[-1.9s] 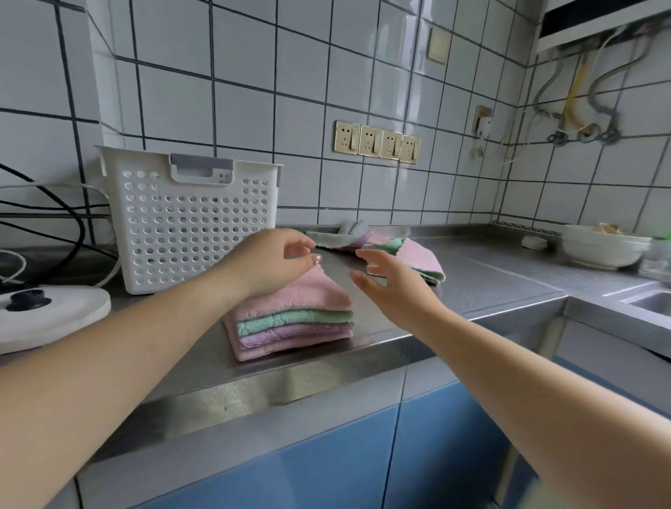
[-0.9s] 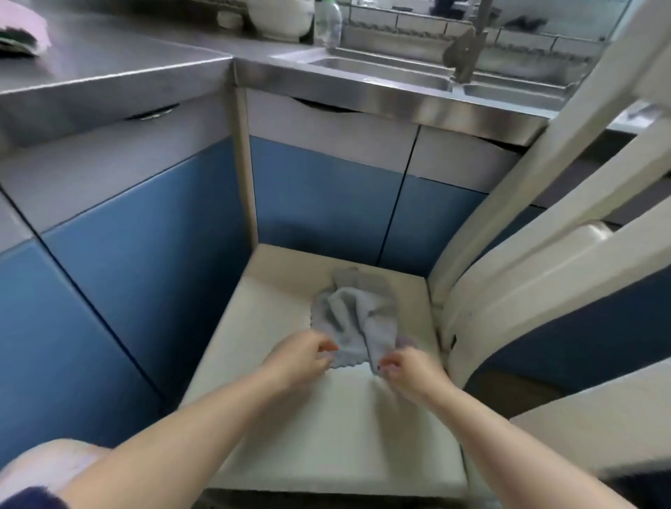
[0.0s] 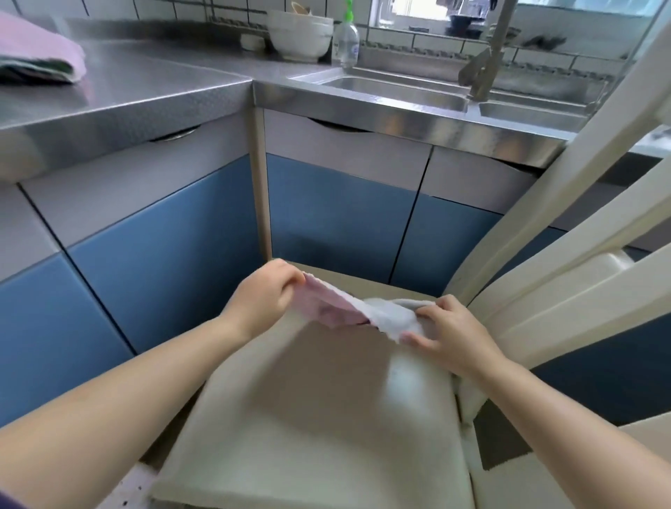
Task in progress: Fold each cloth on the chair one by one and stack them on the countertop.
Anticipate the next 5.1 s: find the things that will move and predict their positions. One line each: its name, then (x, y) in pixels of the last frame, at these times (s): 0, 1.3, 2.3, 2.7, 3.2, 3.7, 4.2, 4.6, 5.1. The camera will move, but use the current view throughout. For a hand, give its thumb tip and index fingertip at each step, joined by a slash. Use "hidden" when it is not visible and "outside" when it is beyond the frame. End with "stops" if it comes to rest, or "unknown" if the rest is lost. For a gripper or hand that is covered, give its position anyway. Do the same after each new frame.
purple and gray cloth: (362, 313) (321, 331) (334, 416) (336, 410) (336, 406) (336, 406) (326, 402) (323, 441) (320, 454)
left hand: (289, 282)/(303, 285) (246, 347)/(247, 351) (268, 359)/(266, 353) (271, 355)/(266, 346) (313, 382)/(323, 356) (319, 414)/(310, 370) (296, 474)/(323, 443) (277, 449)/(294, 414) (266, 508)/(285, 464)
right hand: (404, 332)/(408, 315) (403, 359)/(392, 353) (410, 391)/(419, 401) (409, 385)/(420, 395) (352, 389)/(355, 368) (366, 428)/(381, 383) (358, 406)/(339, 383) (367, 462)/(352, 436) outside/(348, 482)

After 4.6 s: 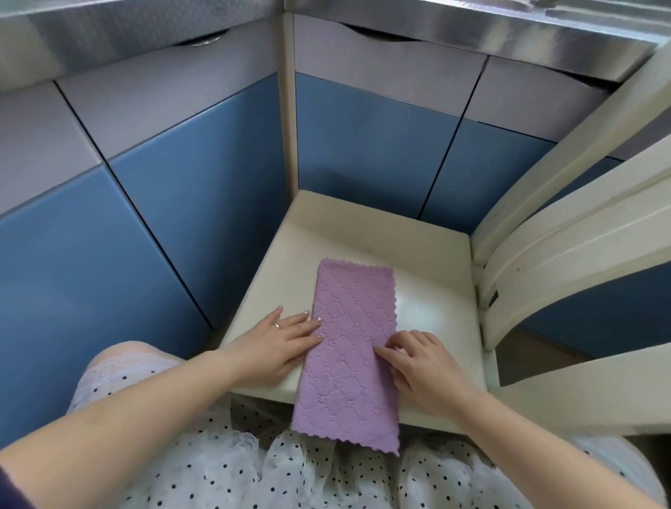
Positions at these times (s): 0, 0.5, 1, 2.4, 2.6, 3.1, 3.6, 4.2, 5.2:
purple and gray cloth: (352, 352) (349, 362) (358, 321) (353, 312) (353, 312) (357, 317) (342, 347) (290, 222) outside
left hand: (311, 353)/(325, 329) (302, 399)/(317, 368) (317, 319)/(317, 330) (347, 320)/(341, 282) (347, 321)/(327, 278) (315, 302)/(293, 284) (306, 325)/(308, 323) (240, 220)/(237, 215) unknown
right hand: (392, 372)/(379, 351) (393, 424)/(375, 386) (395, 320)/(396, 336) (359, 326)/(365, 288) (356, 325)/(374, 288) (393, 301)/(402, 291) (373, 329)/(369, 333) (327, 205)/(316, 202) outside

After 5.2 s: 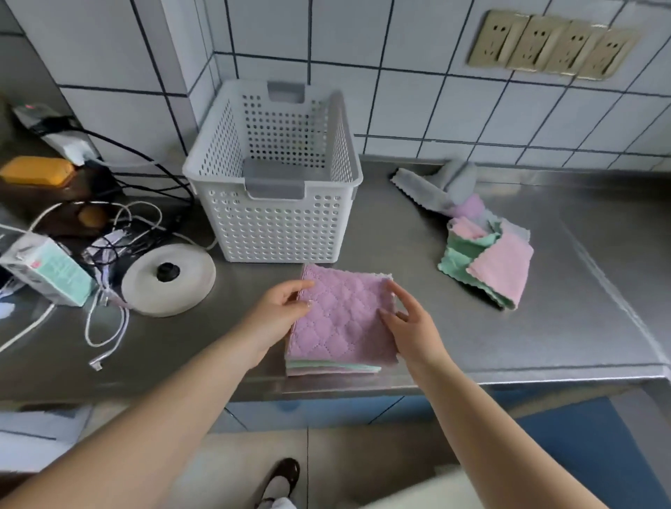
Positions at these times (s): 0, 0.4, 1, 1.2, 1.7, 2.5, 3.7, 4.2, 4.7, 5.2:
purple and gray cloth: (344, 317) (335, 317) (331, 314) (331, 314) (334, 318) (312, 215) (284, 144) (281, 153) (272, 153) (271, 153)
stack of folded pastel cloths: (335, 366) (335, 366) (335, 366) (335, 366) (335, 368) (309, 286) (286, 174) (285, 183) (290, 183) (293, 183)
left hand: (309, 304)/(318, 281) (304, 309)/(312, 289) (325, 319)/(315, 292) (327, 317)/(316, 285) (300, 322)/(303, 319) (251, 217)/(265, 222) (249, 139)/(258, 139) (250, 139)/(246, 132) (276, 190)/(271, 193) (282, 187)/(275, 190)
right hand: (381, 309)/(383, 280) (368, 310)/(357, 295) (335, 312)/(337, 287) (331, 315)/(338, 284) (360, 318)/(367, 337) (363, 215)/(344, 230) (305, 145)/(300, 156) (299, 158)/(295, 171) (288, 151)/(288, 167) (291, 145)/(303, 163)

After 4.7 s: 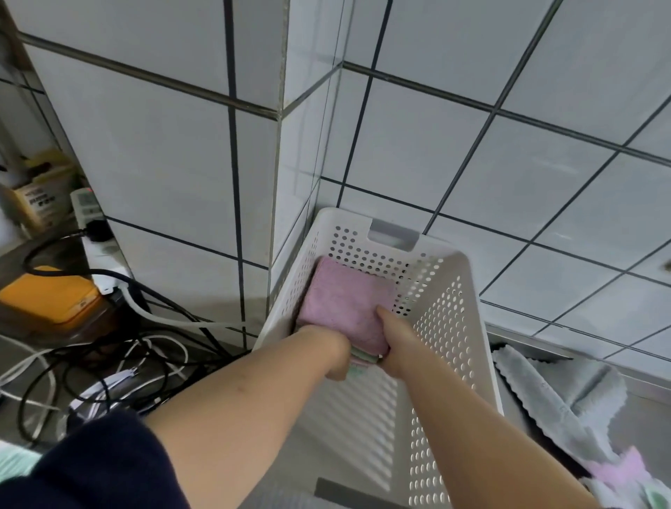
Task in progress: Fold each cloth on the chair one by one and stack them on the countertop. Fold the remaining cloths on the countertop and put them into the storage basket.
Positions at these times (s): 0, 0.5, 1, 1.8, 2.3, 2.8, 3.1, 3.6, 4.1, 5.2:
stack of folded pastel cloths: (362, 355) (366, 356) (322, 342) (322, 342) (322, 342) (322, 342) (322, 342) hidden hidden hidden
green and pink cloth: outside outside outside outside outside outside outside (619, 412) (618, 403) outside
left hand: (342, 365)/(332, 358) (351, 363)/(339, 353) (451, 369)/(441, 348) outside outside outside outside outside outside outside
right hand: (369, 304)/(362, 317) (376, 300)/(383, 315) (458, 329)/(458, 312) outside outside outside outside outside outside outside

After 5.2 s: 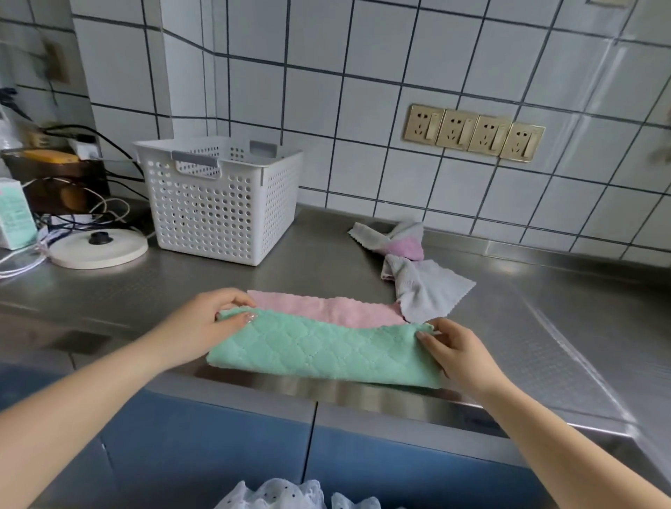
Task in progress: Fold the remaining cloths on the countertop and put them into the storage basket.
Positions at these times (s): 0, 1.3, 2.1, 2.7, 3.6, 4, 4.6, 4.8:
green and pink cloth: (325, 341) (328, 326) (328, 326) (322, 336) (318, 367) (317, 301) (301, 312) (302, 312)
left hand: (252, 315)/(259, 310) (293, 293)/(295, 273) (303, 315)/(294, 288) (296, 358)/(304, 352) (259, 365)/(307, 355) (278, 322)/(264, 271) (274, 320)/(237, 264) (272, 309)/(237, 262)
right hand: (419, 334)/(428, 346) (368, 294)/(369, 282) (353, 324)/(364, 302) (365, 330)/(345, 319) (371, 400)/(348, 360) (352, 288)/(354, 309) (332, 296)/(337, 302) (331, 294)/(328, 300)

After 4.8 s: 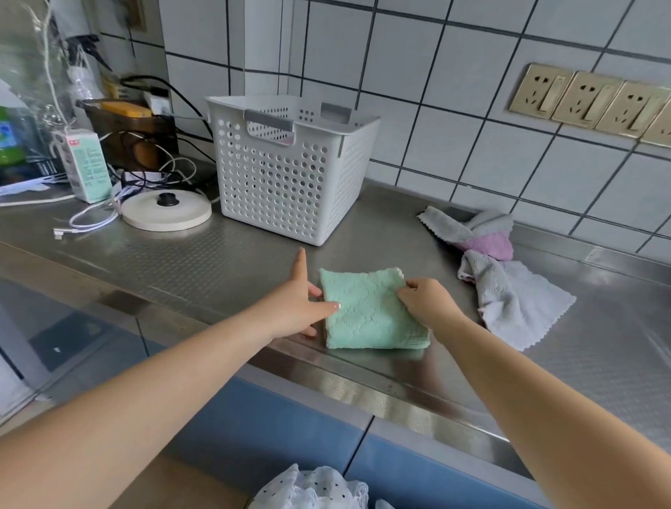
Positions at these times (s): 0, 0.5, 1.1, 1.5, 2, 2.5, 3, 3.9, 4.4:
green and pink cloth: (370, 310) (361, 313) (370, 313) (300, 281) (267, 272) (255, 265) stops
purple and gray cloth: (516, 298) (516, 298) (516, 298) (516, 298) (516, 298) (516, 298) (511, 295) (521, 281) (497, 255)
left hand: (339, 303)/(304, 244) (359, 309)/(349, 278) (341, 307)/(335, 277) (283, 265)/(284, 241) (246, 260)/(246, 246) (383, 268)/(388, 257) (485, 320)/(493, 300) (475, 224)/(486, 226) (433, 158)/(432, 156)
right hand: (402, 291)/(397, 298) (366, 298)/(368, 277) (405, 316)/(399, 306) (333, 296)/(332, 289) (295, 287)/(294, 278) (448, 300)/(445, 291) (503, 314)/(509, 323) (661, 186)/(649, 182) outside/(647, 156)

